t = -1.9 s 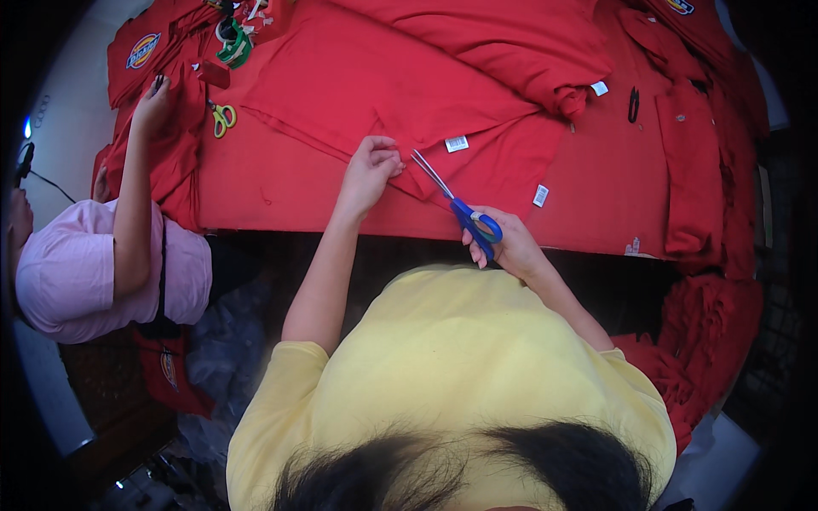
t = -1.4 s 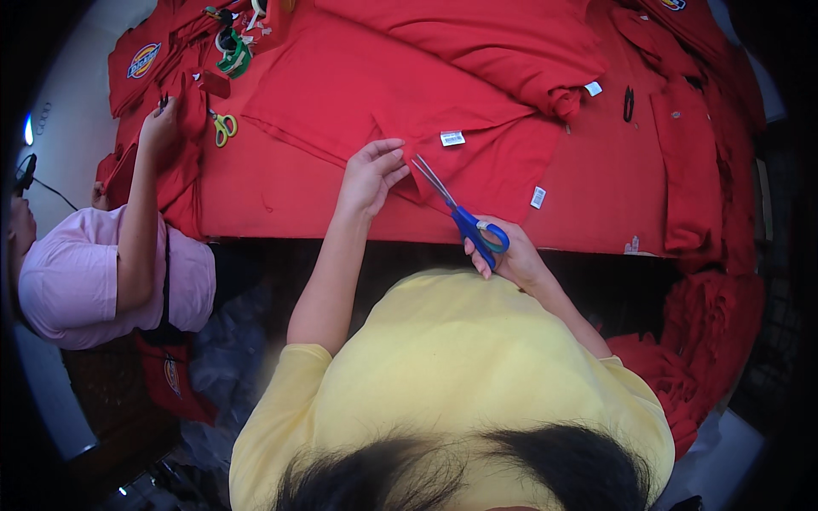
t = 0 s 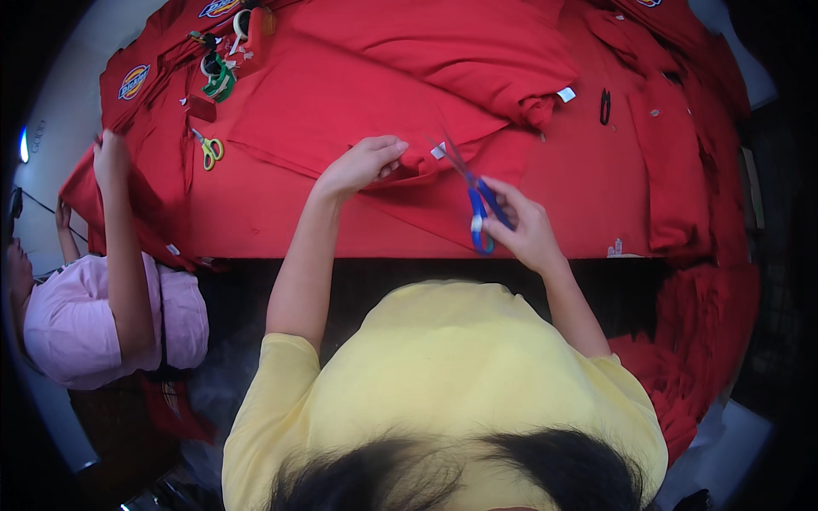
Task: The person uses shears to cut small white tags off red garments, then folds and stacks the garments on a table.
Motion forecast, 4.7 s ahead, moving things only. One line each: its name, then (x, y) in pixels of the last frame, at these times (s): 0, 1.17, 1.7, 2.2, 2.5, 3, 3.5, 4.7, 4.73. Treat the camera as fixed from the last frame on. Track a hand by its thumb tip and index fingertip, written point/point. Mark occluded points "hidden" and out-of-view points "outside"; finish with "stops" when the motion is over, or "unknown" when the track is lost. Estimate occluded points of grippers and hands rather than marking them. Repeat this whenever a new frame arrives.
blue-handled shears: (473, 187) (462, 202) (458, 195) (437, 112) (475, 155) (470, 178) (486, 205) (584, 69) (566, 82)
red T-shirt with white tag: (364, 109) (360, 101) (357, 102) (352, 108) (353, 108) (368, 125) (380, 132) (432, 43) (432, 43)
left hand: (405, 145)/(399, 160) (405, 135)/(402, 151) (404, 135)/(404, 151) (405, 146)/(400, 161) (384, 143)/(384, 161) (427, 207)/(436, 212) (319, 130)/(331, 122) (352, 50)/(343, 22) (365, 80)/(354, 50)
right hand: (485, 220)/(486, 177) (480, 240)/(484, 202) (476, 233)/(478, 193) (445, 154)/(451, 105) (478, 196)/(473, 154) (472, 215)/(479, 168) (489, 235)/(481, 195) (583, 73)/(597, 52) (560, 92)/(572, 66)

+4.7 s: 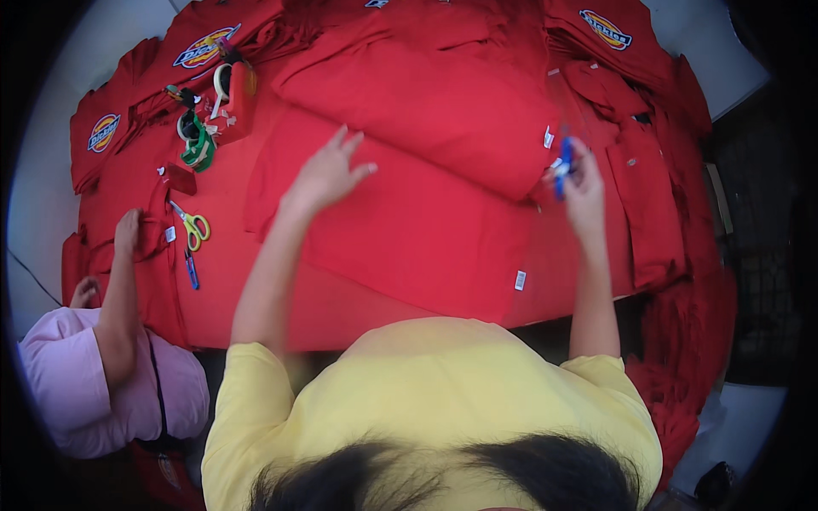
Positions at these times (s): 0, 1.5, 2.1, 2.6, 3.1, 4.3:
blue-handled shears: (565, 156) (585, 156) (565, 128) (588, 276) (484, 290) (618, 295)
left hand: (368, 158)/(351, 122) (467, 364)/(483, 337) (482, 339)/(497, 311) (480, 351)/(498, 335) (439, 317)/(428, 316) (442, 279)/(439, 281)
right hand: (560, 167)/(570, 139) (579, 174)/(593, 156) (564, 146)/(576, 129) (587, 290)/(601, 269) (493, 316)/(496, 279) (609, 314)/(622, 292)

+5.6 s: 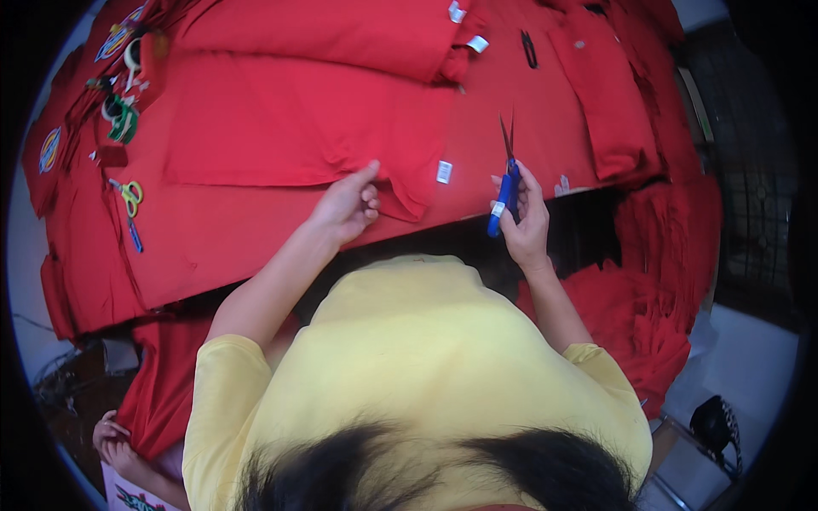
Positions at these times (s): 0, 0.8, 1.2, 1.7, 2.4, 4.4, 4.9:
blue-handled shears: (511, 171) (383, 148) (375, 164) (375, 167) (377, 161) (387, 180) (380, 178)
red T-shirt with white tag: (307, 125) (273, 112) (263, 107) (260, 107) (262, 106) (295, 117) (295, 118)
left hand: (376, 161)/(373, 179) (322, 102)/(322, 93) (323, 97)/(333, 87) (324, 106)/(331, 90) (333, 118)/(334, 91) (342, 166)/(327, 141) (328, 166)/(311, 142)
right hand: (497, 205)/(517, 166) (383, 177)/(389, 142) (381, 202)/(391, 155) (383, 202)/(392, 154) (389, 201)/(387, 158) (418, 204)/(395, 168) (409, 198)/(387, 164)

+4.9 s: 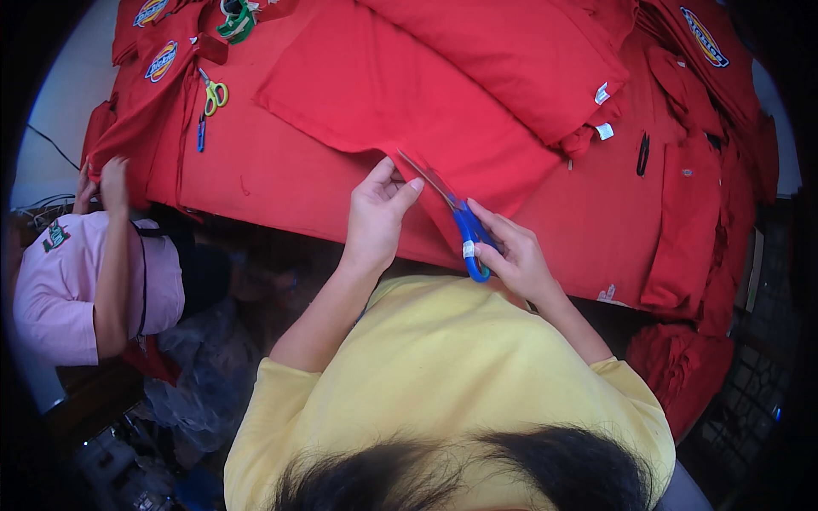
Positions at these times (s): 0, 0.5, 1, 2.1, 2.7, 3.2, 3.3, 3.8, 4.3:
blue-handled shears: (461, 212) (448, 199) (436, 185) (406, 168) (386, 159) (373, 147) (380, 124) (362, 133) (373, 138)
red T-shirt with white tag: (406, 109) (406, 105) (403, 100) (388, 96) (386, 94) (380, 93) stops
left hand: (422, 180)/(415, 148) (408, 171)/(402, 140) (396, 160)/(391, 131) (362, 140)/(359, 116) (347, 132)/(345, 111) (354, 141)/(346, 114) (356, 146)/(345, 119) (302, 115)/(318, 111) (267, 74)/(276, 66)
right hand: (478, 243)/(473, 202) (470, 231)/(462, 188) (463, 216)/(451, 176) (432, 200)/(425, 160) (417, 193)/(412, 149) (413, 172)/(405, 147) (413, 158)/(410, 128) (398, 168)/(397, 133) (416, 179)/(411, 142)

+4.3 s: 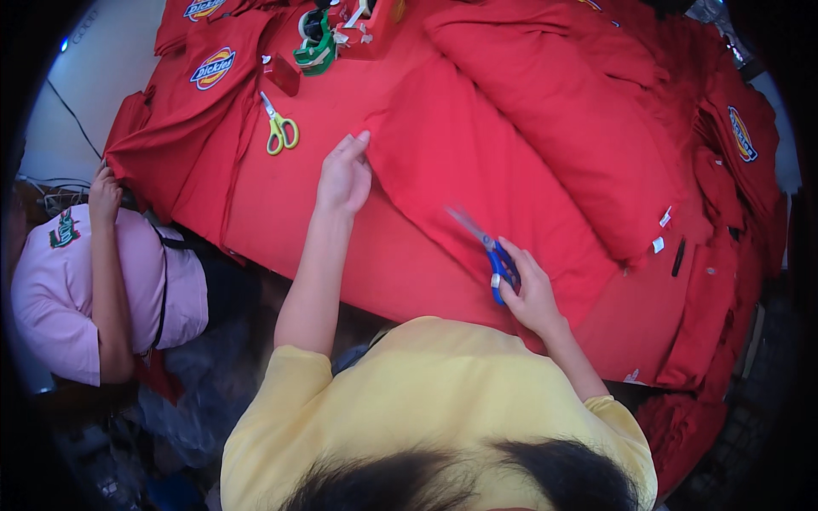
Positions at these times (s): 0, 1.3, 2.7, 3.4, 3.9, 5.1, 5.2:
blue-handled shears: (493, 250) (648, 329) stops
red T-shirt with white tag: (479, 185) (498, 221) (498, 197) (579, 136) hidden hidden hidden
stack of red T-shirts: (588, 112) (588, 112) (588, 112) (580, 121) (619, 145) (664, 232) (664, 232)
left hand: (361, 130)/(369, 122) (491, 265)/(503, 248) (362, 114)/(343, 109) (555, 97)/(555, 58) (537, 61)/(558, 58) (319, 150)/(301, 158) (369, 204)/(349, 226)
right hand: (502, 278)/(504, 242) (645, 339)/(654, 332) (579, 316)/(578, 311) (647, 191)/(658, 177) (600, 238)/(606, 219) (582, 293)/(579, 272) (642, 214)/(638, 200)

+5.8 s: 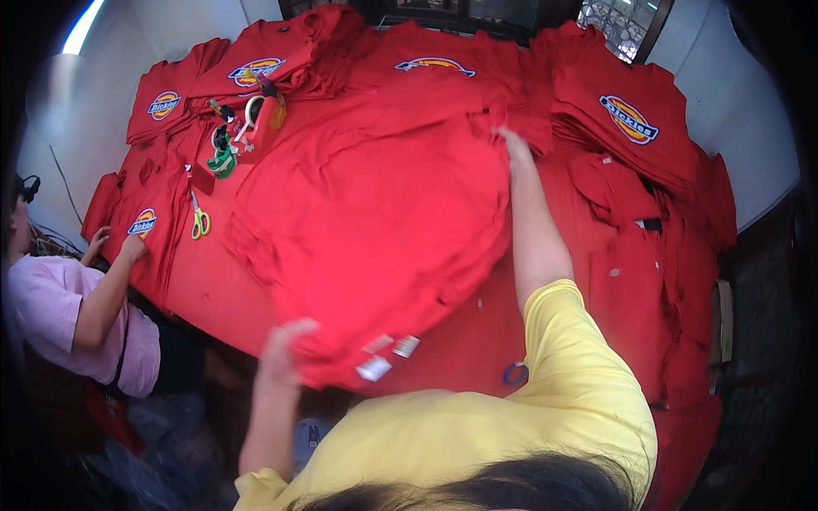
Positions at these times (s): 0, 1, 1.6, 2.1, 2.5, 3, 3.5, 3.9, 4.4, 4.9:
blue-handled shears: (516, 373) (516, 373) (516, 373) (516, 373) (516, 373) (516, 373) (516, 373) (544, 356) (412, 391) (407, 372)
stack of red T-shirts: (377, 230) (359, 245) (367, 227) (367, 227) (367, 227) (367, 227) (376, 282) (374, 290) (365, 277) (359, 275)
left hand: (308, 324)/(316, 313) (307, 230)/(296, 216) (289, 169)/(273, 155) (330, 122)/(323, 109) (276, 187)/(273, 179) (209, 325)/(194, 333) (304, 294)/(294, 303) (319, 308)/(331, 306) (338, 342)/(345, 331) (377, 372)/(389, 373)
right hand: (495, 125)/(491, 126) (412, 150)/(423, 132) (412, 208)/(418, 178) (405, 270)/(414, 237) (411, 260)/(417, 230) (407, 254)/(415, 225) (495, 357)/(504, 345) (543, 374)/(559, 357) (426, 408)/(423, 380) (405, 396)/(416, 359)

